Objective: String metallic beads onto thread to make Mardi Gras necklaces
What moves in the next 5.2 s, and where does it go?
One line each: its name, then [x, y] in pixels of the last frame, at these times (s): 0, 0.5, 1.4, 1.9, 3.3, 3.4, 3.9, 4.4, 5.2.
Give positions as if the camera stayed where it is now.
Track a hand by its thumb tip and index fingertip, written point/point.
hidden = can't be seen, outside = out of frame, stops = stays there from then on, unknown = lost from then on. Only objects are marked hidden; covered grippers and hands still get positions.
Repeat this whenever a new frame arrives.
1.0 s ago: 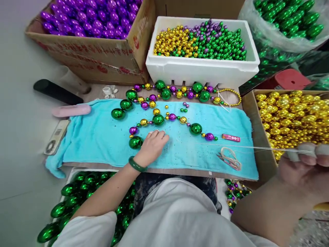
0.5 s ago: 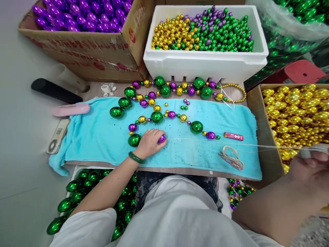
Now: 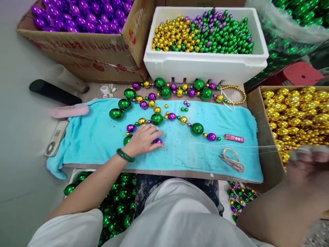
long beading needle with thread: hidden [197, 128] [183, 131] [186, 130] [171, 141] [172, 141] [177, 140] [179, 139] [177, 144]
small gold bead: [166, 106] [166, 107] [165, 109] hidden [183, 151] [183, 151] [186, 149] [188, 147] [185, 151]
large green bead: [116, 113] [116, 113] [116, 113] [116, 113] [147, 121] [146, 122] [161, 129] [163, 132] [162, 138]
left hand: [163, 141]/[162, 131] [168, 106]/[170, 105] [165, 110]/[166, 104] [165, 115]/[158, 94] [142, 115]/[148, 114] [143, 116]/[147, 113] [161, 128]/[156, 114] [168, 134]/[163, 120] [167, 148]/[164, 125]

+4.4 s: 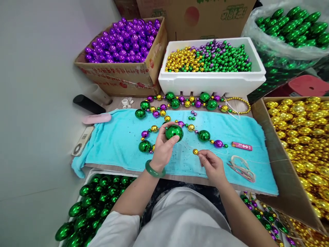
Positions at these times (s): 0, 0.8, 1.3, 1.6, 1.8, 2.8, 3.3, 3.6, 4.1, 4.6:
long beading needle with thread: [187, 144] [185, 148] [185, 148] [185, 145] [182, 139] [224, 133] [238, 135] [247, 136] [260, 137] [222, 123]
large green bead: [174, 134] [174, 138] [174, 137] [186, 144] [188, 145] [194, 155] [192, 151] [174, 146] [168, 142] [168, 142]
left hand: [179, 135]/[174, 125] [179, 145]/[175, 128] [179, 144]/[175, 127] [190, 150]/[189, 135] [184, 135]/[189, 134] [197, 157]/[198, 157] [195, 155]/[197, 146] [177, 149]/[180, 141] [180, 125]/[181, 121] [191, 113]/[195, 113]
right hand: [199, 155]/[197, 157] [196, 156]/[194, 159] [196, 155]/[195, 158] [196, 154]/[194, 155] [193, 154]/[194, 152] [222, 146]/[218, 147] unknown

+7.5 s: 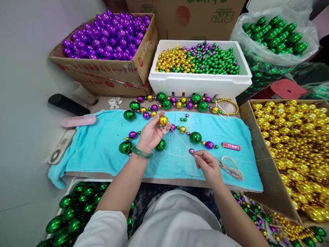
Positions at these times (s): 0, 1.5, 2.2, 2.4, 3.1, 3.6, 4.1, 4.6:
long beading needle with thread: [181, 140] [185, 141] [202, 127] [204, 127] [184, 136] [182, 137] [181, 138] [186, 133]
small purple bead: [192, 151] [192, 149] [210, 144] [211, 145] [197, 149] [196, 149] [194, 150] [197, 149]
medium gold bead: [163, 121] [177, 132] [206, 138] [208, 138] [191, 144] [189, 144] [189, 146] [193, 144]
small green bead: [182, 119] [182, 119] [181, 118] [180, 116] [167, 120] [172, 127] [183, 140] [188, 137]
left hand: [161, 114]/[164, 110] [183, 137]/[176, 118] [183, 122]/[183, 119] [181, 119]/[182, 117] [166, 120]/[170, 115] [172, 125]/[177, 124] [178, 145]/[181, 138] [151, 117]/[146, 115]
right hand: [194, 156]/[193, 157] [195, 153]/[194, 154] [211, 147]/[210, 149] [213, 148]/[211, 149] [200, 154]/[199, 156] [197, 153]/[197, 155] [195, 152]/[196, 154] [199, 151]/[199, 153]

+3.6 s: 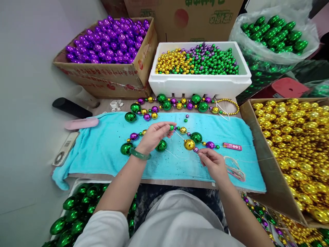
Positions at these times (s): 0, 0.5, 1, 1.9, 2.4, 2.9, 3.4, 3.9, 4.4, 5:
small purple bead: [196, 150] [194, 150] [198, 148] [197, 156] [197, 156] [200, 156] [199, 156] [199, 157] [199, 156] [197, 153]
medium gold bead: [189, 144] [188, 146] [194, 143] [191, 151] [191, 152] [193, 152] [193, 151] [192, 152] [192, 152] [191, 149]
small green bead: [172, 128] [183, 140] [188, 138] [183, 143] [183, 144] [184, 145] [183, 145] [183, 146] [183, 146] [182, 142]
medium purple bead: [147, 117] [147, 117] [147, 114] [158, 128] [158, 130] [158, 128] [159, 129] [159, 129] [159, 129] [177, 137]
left hand: [172, 126]/[176, 125] [178, 145]/[181, 138] [151, 118]/[146, 116] [156, 130]/[159, 120] [156, 132]/[160, 123] [155, 128]/[162, 121] [156, 129]/[163, 122] [156, 130]/[162, 122] [156, 129]/[163, 122] [177, 141]/[177, 131]
right hand: [197, 153]/[198, 155] [195, 152]/[196, 154] [199, 151]/[199, 153] [200, 158]/[200, 161] [200, 159]/[200, 162] [203, 159]/[203, 161] [203, 159]/[202, 162] [202, 159]/[202, 162] [203, 159]/[202, 161] [199, 155]/[199, 157]

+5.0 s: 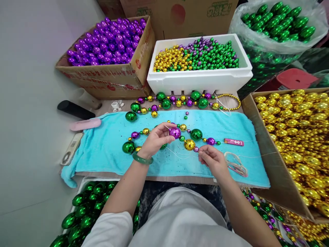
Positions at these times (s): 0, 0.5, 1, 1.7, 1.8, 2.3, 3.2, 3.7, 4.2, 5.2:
long beading needle with thread: [180, 137] [177, 131] [189, 125] [198, 110] [213, 106] outside [248, 130] [202, 133] [182, 137] [192, 136]
small purple bead: [196, 149] [187, 150] hidden hidden hidden hidden [154, 144] stops
medium gold bead: [190, 145] [183, 145] [184, 151] [186, 151] [183, 150] [173, 148] [160, 145] stops
small green bead: [182, 139] hidden hidden hidden hidden hidden [169, 146] stops
medium purple bead: [175, 133] [179, 136] [183, 145] [192, 150] [192, 156] [181, 153] [179, 144] stops
small gold bead: [169, 121] [169, 121] [169, 121] [169, 121] [169, 121] [169, 121] [169, 116] [169, 113] [163, 121] [197, 144]
left hand: [175, 137]/[175, 128] [182, 127]/[187, 129] [197, 119]/[203, 122] [202, 159]/[200, 154] [200, 160]/[200, 160] [177, 154]/[182, 151] [165, 122]/[166, 122] [171, 114]/[171, 113] [161, 119]/[166, 117] [140, 109]/[136, 107]
right hand: [198, 151]/[199, 154] [193, 150]/[193, 152] [186, 142]/[184, 143] [198, 140]/[191, 139] [207, 142]/[200, 140] outside [240, 142]/[237, 141] [211, 147]/[207, 146] [197, 152]/[193, 154] [199, 147]/[198, 149]

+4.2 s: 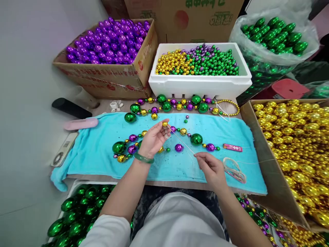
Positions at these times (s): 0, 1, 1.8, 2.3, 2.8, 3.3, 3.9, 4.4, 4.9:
long beading needle with thread: [182, 141] [193, 141] [178, 144] [182, 145] [183, 145] [188, 142] [198, 140] [197, 129] [189, 132]
small gold bead: [165, 124] [197, 149] [189, 156] [196, 160] [197, 160] [199, 155] [214, 154] [214, 146] [206, 149]
large green bead: [130, 117] [127, 115] [154, 122] [159, 125] [164, 127] [191, 145] [201, 146] [201, 138] [195, 140]
small purple bead: [187, 117] [187, 117] [187, 117] [187, 117] [187, 117] [187, 117] [189, 114] [185, 113] [179, 116]
left hand: [163, 122]/[168, 120] [140, 111]/[137, 108] [148, 114]/[157, 118] [153, 116]/[165, 121] [160, 118]/[168, 122] [196, 157]/[196, 137] [191, 119]/[191, 116] [186, 110]/[189, 112] [180, 114]/[180, 114]
right hand: [198, 157]/[194, 159] [200, 153]/[199, 155] [194, 158]/[192, 161] [199, 162]/[196, 165] [200, 162]/[198, 165] [198, 157]/[199, 159] [211, 155]/[209, 157] [212, 150]/[210, 151] [206, 153]/[205, 154]

